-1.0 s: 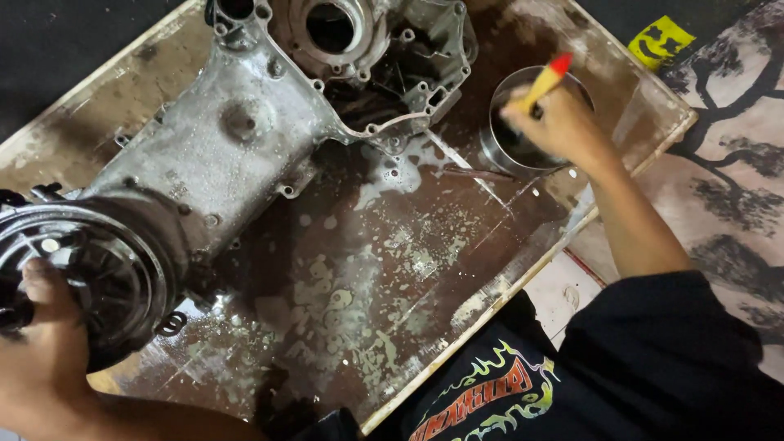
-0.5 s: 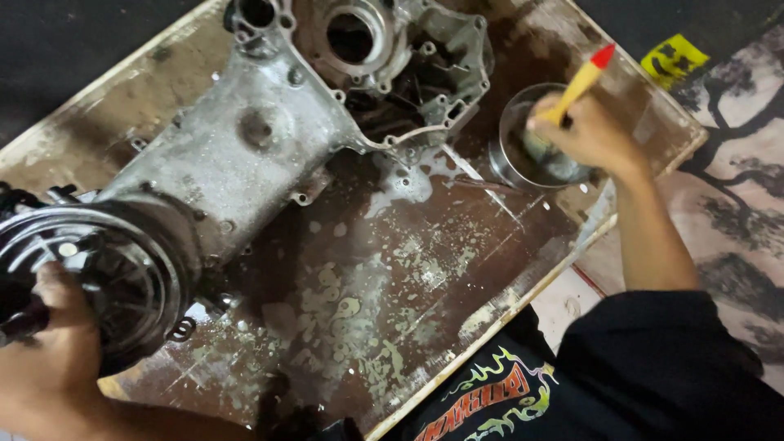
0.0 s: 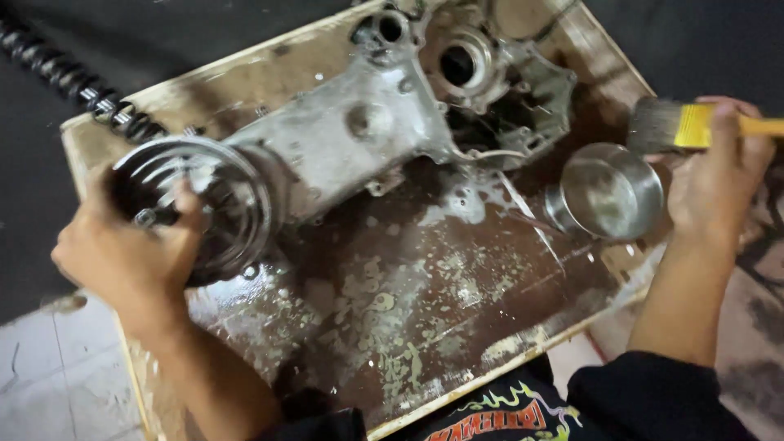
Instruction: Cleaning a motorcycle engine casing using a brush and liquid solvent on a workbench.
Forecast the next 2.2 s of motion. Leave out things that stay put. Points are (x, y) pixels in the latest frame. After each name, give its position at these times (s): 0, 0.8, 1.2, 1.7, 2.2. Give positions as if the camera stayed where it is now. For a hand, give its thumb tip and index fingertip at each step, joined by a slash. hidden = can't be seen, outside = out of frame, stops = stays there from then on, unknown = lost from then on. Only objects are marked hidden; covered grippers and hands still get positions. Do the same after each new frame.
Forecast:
yellow paintbrush with red tip: (708, 126) (271, 278) (247, 278) (204, 270) (233, 297)
left hand: (175, 182)/(134, 168) (118, 223)/(133, 186) (95, 222)/(127, 189) (76, 225)/(129, 194) (100, 204)/(116, 183)
right hand: (699, 115)/(695, 113) (217, 246)/(213, 240) (213, 284)/(196, 277) (198, 293)/(195, 274) (216, 299)/(188, 293)

